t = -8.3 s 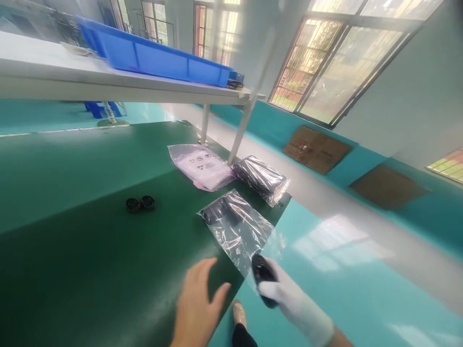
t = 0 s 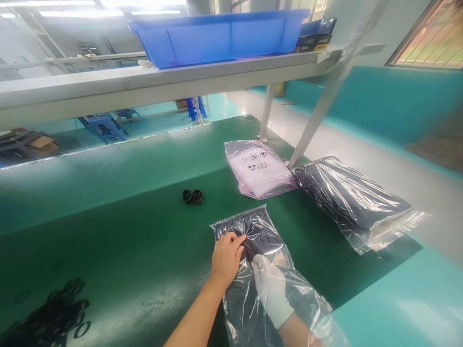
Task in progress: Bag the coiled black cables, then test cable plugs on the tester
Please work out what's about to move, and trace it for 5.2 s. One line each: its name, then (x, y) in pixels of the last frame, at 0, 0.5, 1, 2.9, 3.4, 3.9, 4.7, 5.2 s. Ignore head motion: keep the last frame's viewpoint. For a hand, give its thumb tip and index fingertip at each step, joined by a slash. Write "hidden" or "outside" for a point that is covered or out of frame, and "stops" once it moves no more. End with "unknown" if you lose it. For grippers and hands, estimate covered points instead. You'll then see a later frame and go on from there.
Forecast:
clear plastic bag partly filled with cables: (260, 278) (262, 271) (263, 277) (251, 256) (261, 262) (263, 265) (271, 268) (272, 273)
left hand: (239, 248)/(246, 237) (252, 238)/(259, 228) (212, 248)/(217, 250) unknown
right hand: (255, 260)/(252, 262) (265, 258)/(262, 263) (264, 271)/(261, 269) (238, 282)/(235, 259) (237, 275)/(231, 255) (266, 288)/(256, 275) (283, 293)/(273, 272) (284, 294)/(280, 269)

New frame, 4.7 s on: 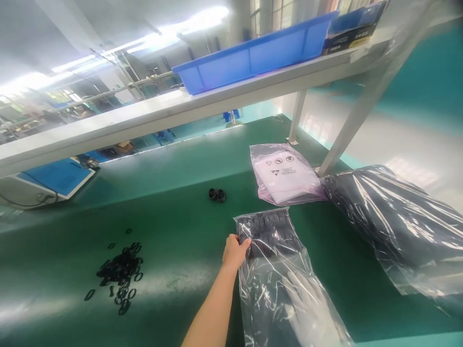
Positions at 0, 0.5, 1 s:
clear plastic bag partly filled with cables: (281, 275) (282, 280) (316, 265)
right hand: (290, 302)/(283, 280) (292, 304)/(292, 279) (335, 310)/(328, 282)

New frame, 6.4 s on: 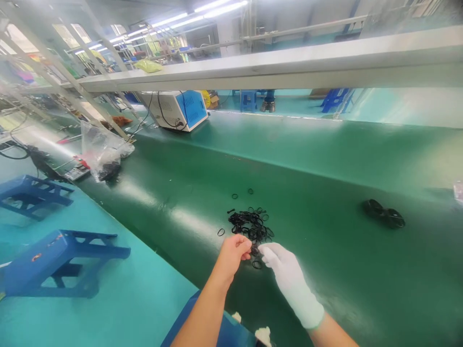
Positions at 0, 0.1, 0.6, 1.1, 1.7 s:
left hand: (249, 243)/(249, 248) (250, 247)/(250, 252) (238, 257)/(241, 263) (228, 213)/(226, 214) (241, 234)/(240, 236)
right hand: (264, 250)/(259, 253) (255, 250)/(253, 256) (256, 250)/(255, 259) (246, 242)/(248, 250) (244, 229)/(242, 232)

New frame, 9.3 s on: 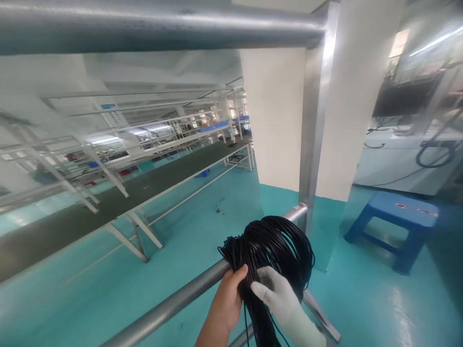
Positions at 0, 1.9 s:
bunch of long black cables: (247, 280) (237, 290)
left hand: (248, 267)/(253, 263) (237, 273)/(237, 273)
right hand: (252, 283)/(253, 278) (237, 284)/(235, 285)

